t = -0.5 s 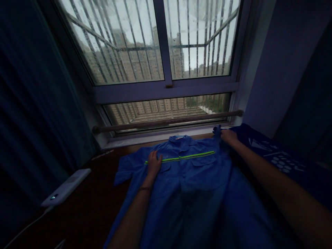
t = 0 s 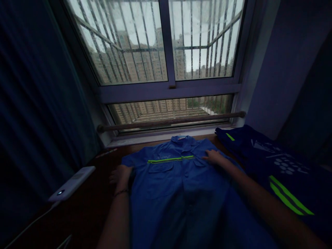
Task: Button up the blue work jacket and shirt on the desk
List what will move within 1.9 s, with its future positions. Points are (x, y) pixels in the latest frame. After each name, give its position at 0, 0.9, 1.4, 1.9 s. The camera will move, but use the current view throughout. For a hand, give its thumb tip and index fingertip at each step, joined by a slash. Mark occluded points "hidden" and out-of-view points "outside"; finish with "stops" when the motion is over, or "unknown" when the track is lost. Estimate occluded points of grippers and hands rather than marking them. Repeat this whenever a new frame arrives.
blue work shirt with neon stripe: (184, 188) (186, 191) (186, 187) (183, 175)
left hand: (133, 166)/(122, 168) (160, 154)/(160, 150) (155, 153)/(152, 153) unknown
right hand: (203, 156)/(206, 151) (202, 163)/(205, 156) (210, 142)/(213, 141) (210, 117)/(211, 116)

